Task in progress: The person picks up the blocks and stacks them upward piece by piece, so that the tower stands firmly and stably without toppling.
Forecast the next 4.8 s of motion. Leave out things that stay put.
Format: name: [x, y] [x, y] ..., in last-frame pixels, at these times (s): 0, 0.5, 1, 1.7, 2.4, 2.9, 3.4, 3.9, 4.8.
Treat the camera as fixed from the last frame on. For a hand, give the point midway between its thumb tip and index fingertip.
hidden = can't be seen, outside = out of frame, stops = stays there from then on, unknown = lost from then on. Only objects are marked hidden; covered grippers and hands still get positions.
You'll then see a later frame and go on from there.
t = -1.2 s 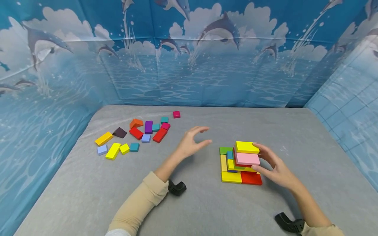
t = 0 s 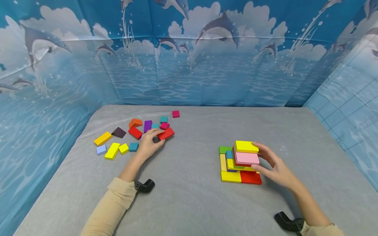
red rectangular block: [166, 134] [212, 143] [242, 158] [248, 157] stops
red rectangular block: [135, 133] [135, 133] [135, 133] [135, 133] [135, 133] [135, 133] [135, 133] [136, 135] [162, 126]
left hand: [171, 135] [214, 146] [243, 160] [251, 159] [250, 158] [199, 138] [148, 133] [142, 134] [168, 126]

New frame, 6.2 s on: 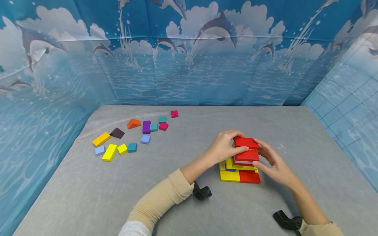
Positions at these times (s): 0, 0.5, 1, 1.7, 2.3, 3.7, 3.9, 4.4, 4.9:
purple rectangular block: [146, 127] [146, 127] [146, 127] [146, 127] [149, 121] [247, 153] stops
left hand: [252, 143] [238, 135] [169, 125] [154, 127] [156, 122] [250, 157] [251, 156] [250, 156] [229, 140]

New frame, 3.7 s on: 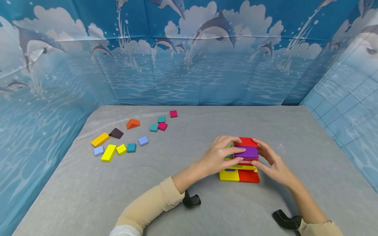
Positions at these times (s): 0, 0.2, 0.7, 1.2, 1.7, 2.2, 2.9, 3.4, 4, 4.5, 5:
magenta square block: [162, 127] [162, 127] [162, 127] [162, 127] [162, 127] [163, 130] [213, 131] [240, 139] stops
left hand: [249, 156] [250, 156] [249, 156] [228, 140] [176, 127] [172, 129] [223, 132] [250, 140] [248, 140] [248, 140] [199, 126]

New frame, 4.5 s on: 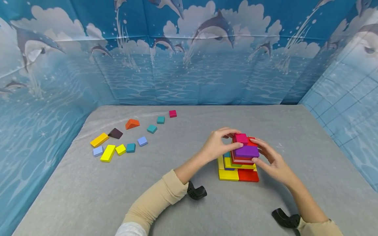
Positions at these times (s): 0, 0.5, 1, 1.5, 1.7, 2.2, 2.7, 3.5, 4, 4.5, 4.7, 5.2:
teal square block: [152, 129] [152, 129] [152, 129] [156, 132] [170, 129] [224, 123] [256, 135] [253, 139] stops
left hand: [247, 139] [199, 126] [162, 129] [164, 131] [177, 129] [230, 124] [262, 136] [259, 140] [256, 140] [235, 127] [204, 117] [170, 118]

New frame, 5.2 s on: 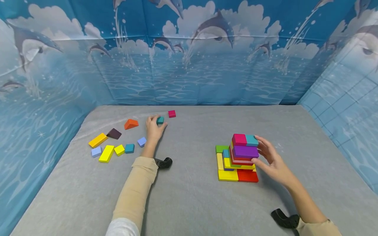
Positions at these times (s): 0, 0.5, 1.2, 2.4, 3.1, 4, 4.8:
teal square block: [160, 121] [166, 123] [224, 137] [242, 148] stops
magenta square block: [172, 113] [172, 113] [172, 113] [172, 113] [172, 113] [172, 117] [192, 119]
left hand: [169, 119] [174, 123] [228, 139] [248, 153] [216, 121] [182, 117] [200, 120]

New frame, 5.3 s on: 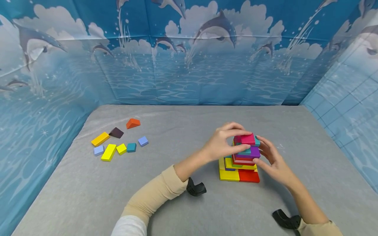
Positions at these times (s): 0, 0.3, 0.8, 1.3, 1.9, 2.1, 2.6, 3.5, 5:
magenta square block: [248, 139] [258, 148] stops
lavender-blue square block: [143, 141] [143, 141] [143, 141] [143, 141] [143, 141] [143, 141] [143, 141] [206, 132] [243, 136]
left hand: [254, 141] [265, 150] [264, 153] [263, 153] [240, 149] [213, 149] [153, 140] [212, 134] [243, 134]

